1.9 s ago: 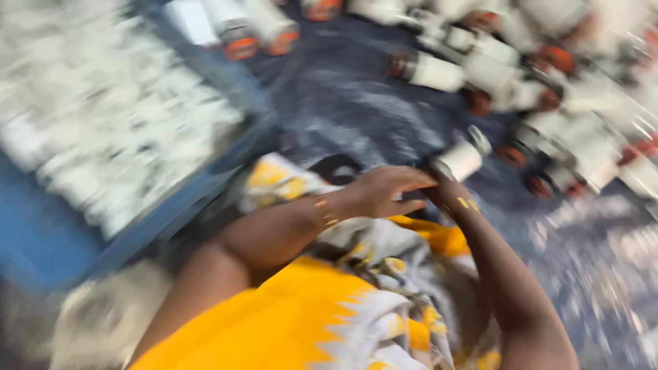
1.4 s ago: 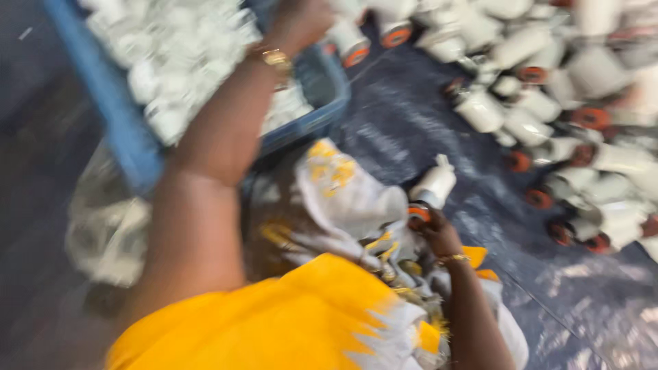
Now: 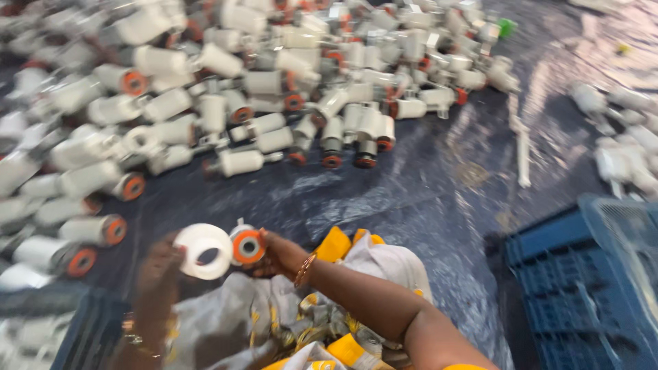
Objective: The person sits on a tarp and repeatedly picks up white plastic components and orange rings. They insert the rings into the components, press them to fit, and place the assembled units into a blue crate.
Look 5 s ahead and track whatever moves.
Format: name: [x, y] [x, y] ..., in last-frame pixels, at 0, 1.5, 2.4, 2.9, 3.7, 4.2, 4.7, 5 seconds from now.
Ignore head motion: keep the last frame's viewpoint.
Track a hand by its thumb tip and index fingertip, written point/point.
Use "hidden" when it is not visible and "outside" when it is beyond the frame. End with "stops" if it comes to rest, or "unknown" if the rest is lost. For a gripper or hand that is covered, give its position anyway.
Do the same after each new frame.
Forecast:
white flush valve body with orange seal: [245, 243] [268, 221] [257, 236] [259, 242] [255, 239] [258, 252] [261, 237] [267, 245]
white slotted plastic valve base: [203, 251] [277, 256] [270, 251] [277, 270] [277, 262] [275, 283] [274, 273] [296, 283]
left hand: [179, 250]/[186, 241] [256, 254]/[262, 248] [251, 251]/[254, 243] [265, 261]/[268, 256] [261, 259]/[261, 254] [266, 273]/[261, 270] [265, 261]/[266, 256] [290, 270]/[281, 264]
right hand: [260, 226]/[243, 234] [286, 241]/[281, 236] [281, 259]/[280, 235] [284, 276]/[278, 247] [285, 277]/[279, 239] [279, 299]/[268, 262] [283, 276]/[276, 247] [290, 242]/[286, 243]

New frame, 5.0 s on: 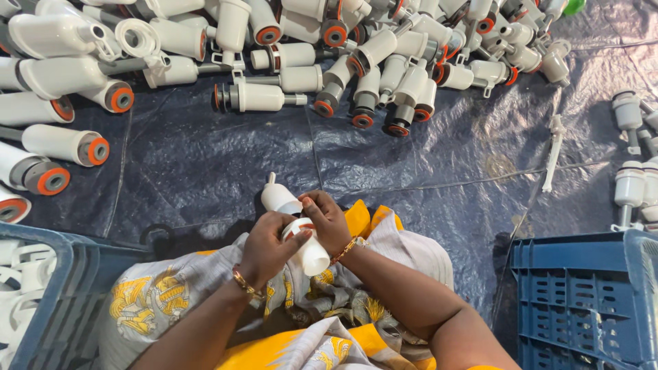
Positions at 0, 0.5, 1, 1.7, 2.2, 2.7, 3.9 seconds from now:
white flush valve body with orange seal: [282, 201] [283, 204] [275, 194] [273, 195] [262, 216] [274, 223] [269, 238]
white slotted plastic valve base: [307, 248] [308, 252] [254, 218] [221, 161] [211, 195] [227, 205] [221, 203]
left hand: [306, 235]/[295, 225] [308, 235]/[293, 228] [228, 199]/[237, 196] [181, 176]/[213, 172] [179, 175]/[183, 166] [210, 188]/[209, 182] [230, 196]/[225, 177]
right hand: [307, 202]/[301, 202] [299, 201]/[301, 206] [294, 223]/[294, 182] [271, 226]/[284, 185] [263, 248]/[274, 202] [269, 251]/[279, 208] [281, 268]/[262, 248]

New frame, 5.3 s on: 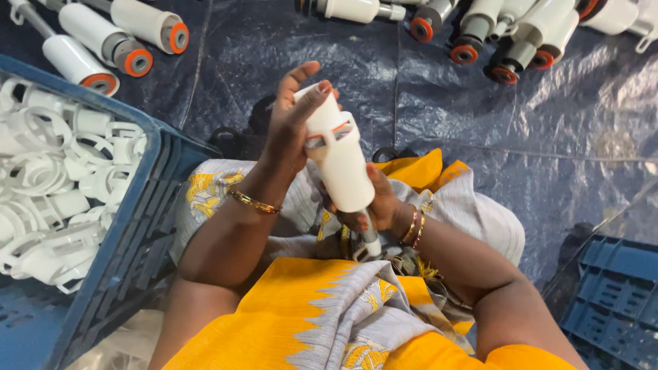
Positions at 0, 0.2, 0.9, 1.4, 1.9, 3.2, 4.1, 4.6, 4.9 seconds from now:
white flush valve body with orange seal: [345, 175] [350, 183] [365, 161] [352, 150] [353, 164] [357, 154] [347, 127] [358, 137] [361, 147]
white slotted plastic valve base: [323, 116] [329, 122] [346, 100] [324, 100] [323, 106] [397, 139] [379, 108] [388, 123] [391, 132]
left hand: [324, 89]/[316, 66] [324, 98]/[336, 72] [353, 124]/[336, 71] [336, 114]/[332, 94] [334, 128]/[326, 88] [355, 174]/[354, 116] [350, 144]/[340, 92] [359, 156]/[352, 100] [360, 164]/[355, 110]
right hand: [376, 164]/[328, 188] [393, 162]/[336, 199] [405, 138]/[354, 155] [351, 158]/[344, 144] [357, 162]/[325, 153] [322, 152]/[319, 128] [395, 90]/[396, 87] [409, 104]/[412, 105] [407, 107]/[412, 99]

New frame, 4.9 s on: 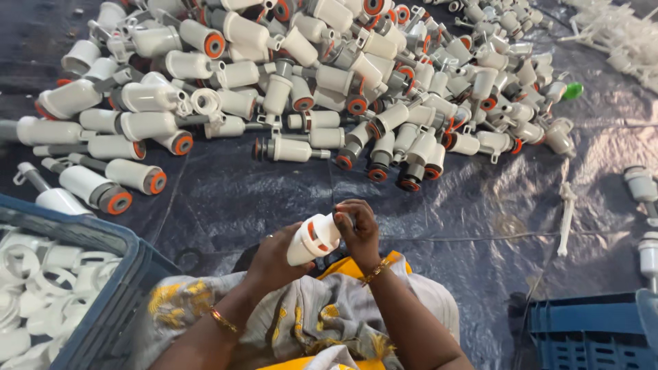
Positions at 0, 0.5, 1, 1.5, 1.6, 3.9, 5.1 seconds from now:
white flush valve body with orange seal: [304, 247] [300, 256] [532, 191] [611, 212] stops
white slotted plastic valve base: [325, 231] [331, 241] [550, 188] [604, 194] stops
black rubber washer ring: [337, 222] [315, 238] hidden hidden hidden hidden hidden
white flush valve body with orange seal: [354, 143] [354, 143] [354, 143] [354, 143] [354, 143] [355, 139] [327, 189]
left hand: [311, 267]/[301, 223] [313, 271]/[298, 231] [291, 242]/[282, 218] [140, 343]/[156, 231] [250, 330]/[262, 219] outside [225, 199]/[234, 197]
right hand: [338, 215]/[341, 209] [314, 249]/[332, 210] [506, 206]/[532, 193] [486, 320]/[494, 236] [404, 332]/[409, 232] [334, 156]/[344, 143] [329, 187]/[323, 176]

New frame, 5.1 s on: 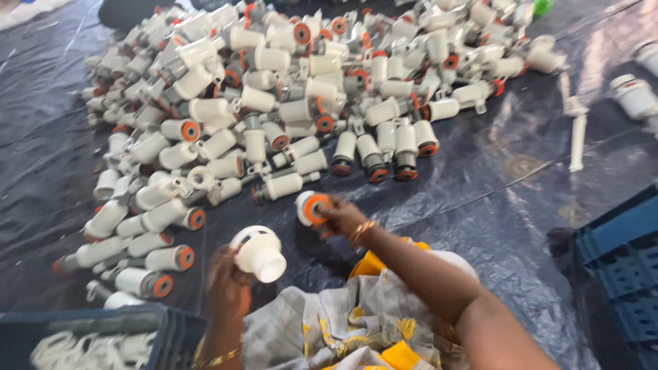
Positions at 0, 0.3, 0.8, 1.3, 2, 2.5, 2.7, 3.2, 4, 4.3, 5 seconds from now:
white flush valve body with orange seal: [311, 208] [299, 236] [300, 228] [300, 239] [269, 251] [296, 264] [300, 265] [301, 270] [300, 266] [295, 263] [294, 259]
white slotted plastic valve base: [258, 254] [301, 271] [299, 270] [302, 270] [293, 254] [314, 252] [320, 244] [313, 256] [313, 261] [305, 258] [313, 262]
left hand: [228, 252]/[237, 247] [280, 260]/[291, 258] [275, 264]/[284, 257] [278, 267]/[297, 258] [272, 254]/[283, 257] [286, 261]/[300, 255] [294, 260]/[302, 256] [288, 263]/[300, 258] [295, 267]/[307, 262] [289, 263]/[300, 256] [299, 269]/[301, 261]
right hand: [315, 204]/[310, 196] [303, 238]/[291, 240] [308, 256]/[302, 256] [307, 256]/[300, 253] [342, 207]/[345, 179] [308, 269]/[311, 236] [316, 255]/[319, 230] [310, 267]/[310, 241] [311, 281]/[306, 246] [315, 271]/[309, 236] [321, 262]/[315, 245]

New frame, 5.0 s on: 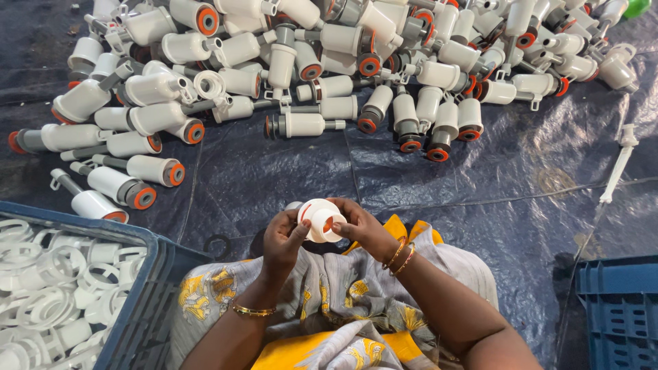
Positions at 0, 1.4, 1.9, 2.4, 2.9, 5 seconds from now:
white flush valve body with orange seal: [311, 217] [314, 222] [330, 191] [326, 207] [321, 212] [317, 231]
white slotted plastic valve base: [323, 221] [346, 263] [350, 241] [347, 248] [350, 250] [324, 222]
left hand: [306, 224]/[308, 214] [339, 250]/[333, 238] [338, 239]/[331, 229] [340, 240]/[327, 238] [342, 240]/[333, 231] [295, 234]/[314, 233]
right hand: [335, 225]/[327, 202] [329, 217]/[332, 222] [347, 191]/[351, 197] [337, 203]/[338, 206] [342, 199]/[339, 208] [315, 237]/[326, 204]

